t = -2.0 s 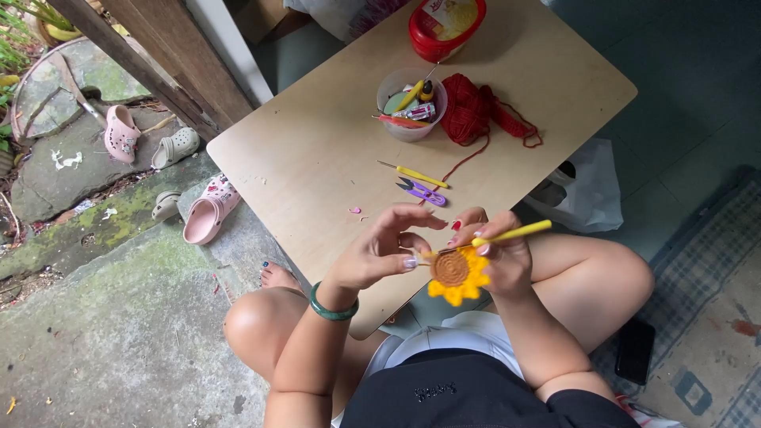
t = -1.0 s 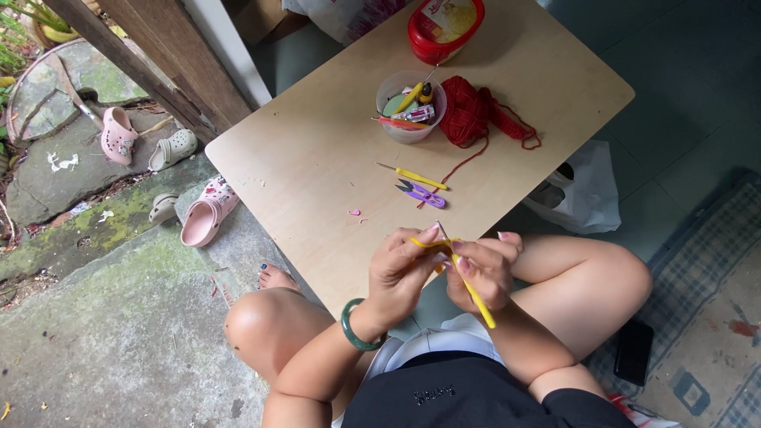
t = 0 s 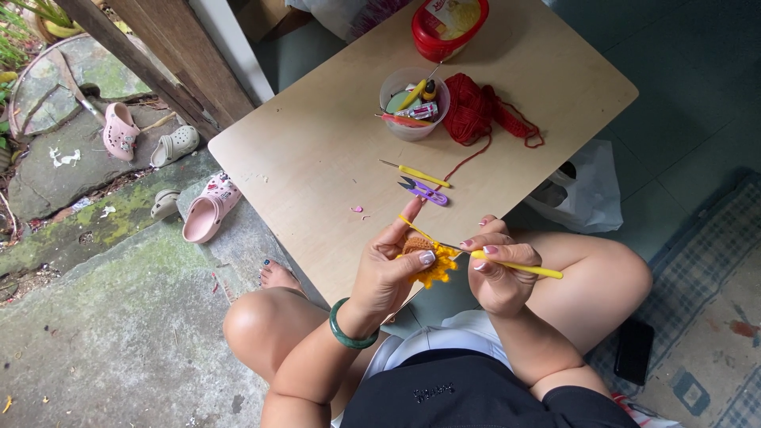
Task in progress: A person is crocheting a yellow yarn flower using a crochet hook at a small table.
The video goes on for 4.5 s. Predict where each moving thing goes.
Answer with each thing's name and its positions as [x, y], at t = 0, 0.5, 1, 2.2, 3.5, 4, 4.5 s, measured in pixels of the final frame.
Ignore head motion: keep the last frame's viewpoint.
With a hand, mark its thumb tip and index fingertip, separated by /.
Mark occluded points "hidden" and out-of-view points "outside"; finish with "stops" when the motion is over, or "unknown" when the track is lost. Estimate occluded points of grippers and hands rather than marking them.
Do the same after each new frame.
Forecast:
yellow-handled crochet hook: [502, 262] [505, 247] [477, 291] [497, 257] [492, 229] [500, 239] [491, 223]
yellow and brown crocheted flower: [430, 259] [417, 263] [439, 252] [447, 268] [440, 270] [454, 260] [448, 256]
left hand: [433, 261]/[418, 202] [426, 266]/[425, 213] [440, 257]/[432, 217] [444, 271]/[442, 224] [433, 260]/[438, 225] [449, 263]/[437, 211] [446, 259]/[432, 209]
right hand: [480, 259]/[481, 259] [486, 250]/[486, 245] [450, 269]/[457, 272] [477, 261]/[481, 254] [482, 236]/[477, 234] [477, 244]/[472, 240] [475, 229]/[469, 227]

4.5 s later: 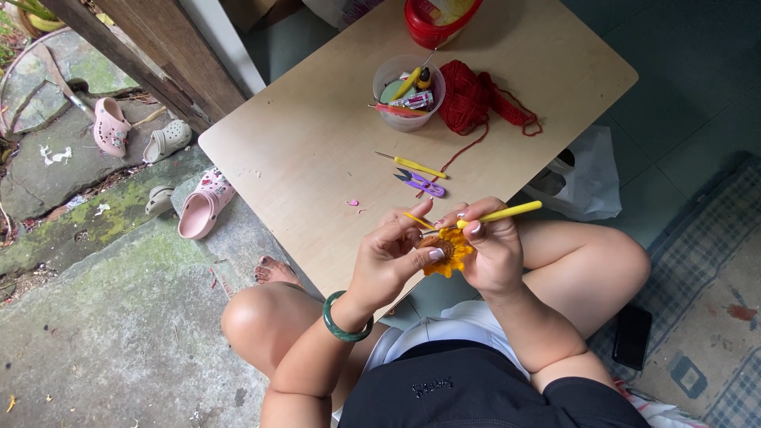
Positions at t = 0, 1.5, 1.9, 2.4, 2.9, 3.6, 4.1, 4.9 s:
yellow-handled crochet hook: [487, 218] [466, 206] [486, 211] [508, 248] [499, 283] [498, 302] [512, 251] [517, 264]
yellow and brown crocheted flower: [444, 252] [429, 250] [433, 261] [430, 262] [418, 250] [432, 248] [432, 245] [432, 259]
left hand: [442, 255]/[427, 204] [429, 243]/[429, 209] [429, 252]/[434, 231] [426, 252]/[428, 245] [418, 251]/[423, 232] [430, 261]/[412, 236] [424, 258]/[406, 224] [424, 261]/[414, 240]
right hand: [471, 224]/[465, 222] [462, 209]/[454, 209] [470, 223]/[465, 224] [470, 264]/[467, 255] [455, 283]/[458, 269] [464, 289]/[473, 285] [494, 258]/[495, 253] [491, 269]/[493, 263]

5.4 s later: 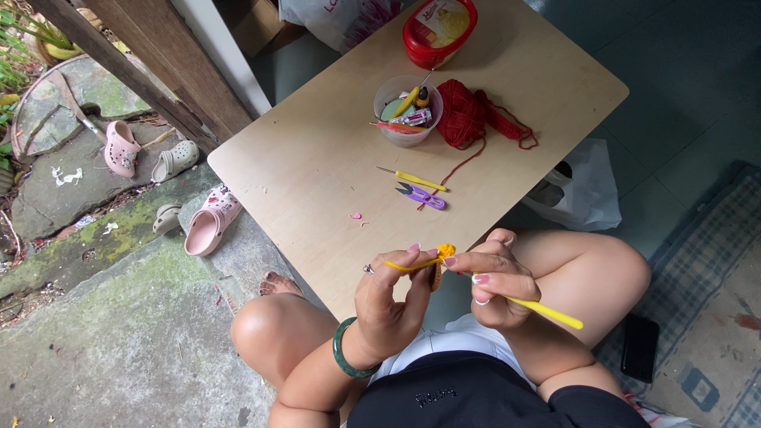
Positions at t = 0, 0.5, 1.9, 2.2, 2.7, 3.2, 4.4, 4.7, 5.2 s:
yellow-handled crochet hook: [517, 300] [486, 331] [491, 276] [487, 280] [476, 297] [481, 311] [506, 288] [497, 307] [513, 270]
yellow and brown crocheted flower: [436, 263] [452, 265] [436, 246] [431, 252] [425, 254] [449, 265] [425, 249] [418, 257] [424, 253]
left hand: [423, 269]/[417, 256] [438, 283]/[432, 283] [443, 281]/[415, 209] [431, 256]/[408, 209] [431, 261]/[410, 207] [449, 280]/[410, 216] [424, 253]/[398, 218] [419, 253]/[397, 206] [419, 252]/[410, 212]
right hand: [481, 290]/[488, 290] [457, 309]/[465, 315] [453, 248]/[457, 249] [447, 255]/[452, 255] [436, 265]/[437, 268] [445, 283]/[450, 290] [470, 279]/[472, 274] [455, 286]/[459, 287] [476, 267]/[477, 259]

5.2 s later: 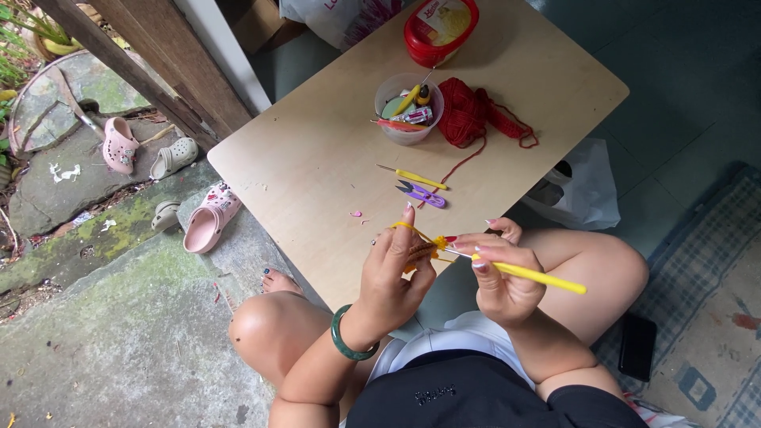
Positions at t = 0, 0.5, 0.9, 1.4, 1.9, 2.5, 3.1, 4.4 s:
yellow-handled crochet hook: [514, 269] [503, 241] [501, 283] [511, 267] [487, 299] [510, 257] [524, 257] [487, 297]
yellow and brown crocheted flower: [424, 252] [427, 267] [427, 277] [441, 264] [456, 261] [442, 264] [436, 267] [453, 268]
left hand: [419, 251]/[411, 211] [445, 274]/[428, 208] [448, 285]/[441, 219] [455, 272]/[439, 212] [458, 272]/[447, 227] [437, 258]/[424, 210] [433, 262]/[426, 216] [456, 268]/[441, 225]
right hand: [477, 266]/[477, 258] [492, 247]/[483, 244] [464, 292]/[457, 283] [486, 263]/[473, 265] [459, 276]/[462, 285] [494, 258]/[492, 259] [503, 259]/[495, 262] [460, 281]/[457, 287]

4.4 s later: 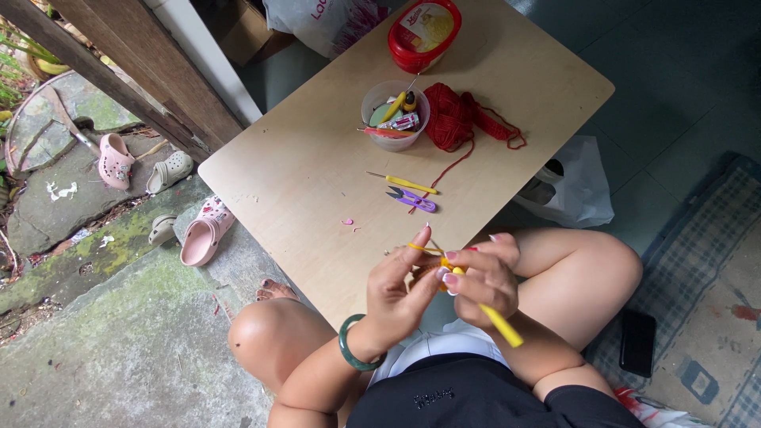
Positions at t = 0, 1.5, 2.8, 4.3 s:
yellow-handled crochet hook: [479, 300] [484, 238] [499, 247] [509, 303]
yellow and brown crocheted flower: [444, 272] [430, 280] [456, 263] [433, 274]
left hand: [446, 272]/[429, 230] [433, 272]/[429, 223] [446, 268]/[429, 228] [430, 273]/[413, 234]
right hand: [452, 285]/[448, 291] [487, 238]/[475, 236] [490, 247]/[483, 247] [467, 303]/[467, 288]

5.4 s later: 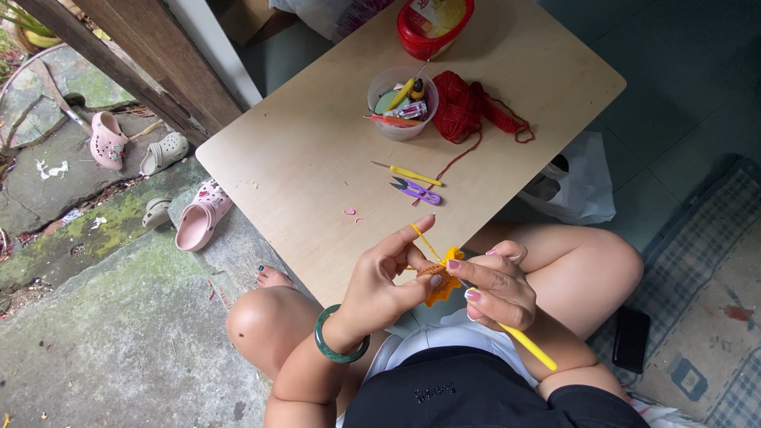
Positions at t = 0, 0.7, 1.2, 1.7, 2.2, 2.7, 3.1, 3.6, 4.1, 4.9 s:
yellow-handled crochet hook: [505, 322] [497, 310] [502, 298] [518, 239] [519, 254] [519, 261] [519, 267] [485, 297] [515, 279] [529, 261]
yellow and brown crocheted flower: [440, 275] [438, 242] [422, 251] [423, 256] [436, 265] [429, 261] [438, 270] [453, 260] [443, 276] [427, 280]
left hand: [440, 284]/[433, 219] [421, 251]/[428, 222] [417, 253]/[422, 209] [424, 254]/[431, 217] [458, 265]/[453, 221] [441, 265]/[437, 221] [450, 275]/[445, 226] [453, 268]/[438, 221] [450, 278]/[435, 209] [438, 280]/[428, 213]
right hand: [471, 316]/[470, 304] [454, 297]/[458, 284] [456, 286]/[459, 273] [497, 243]/[482, 240] [506, 256]/[494, 251] [496, 262]/[482, 266] [500, 271]/[487, 265] [459, 275]/[459, 280] [495, 284]/[486, 279] [514, 270]/[500, 264]

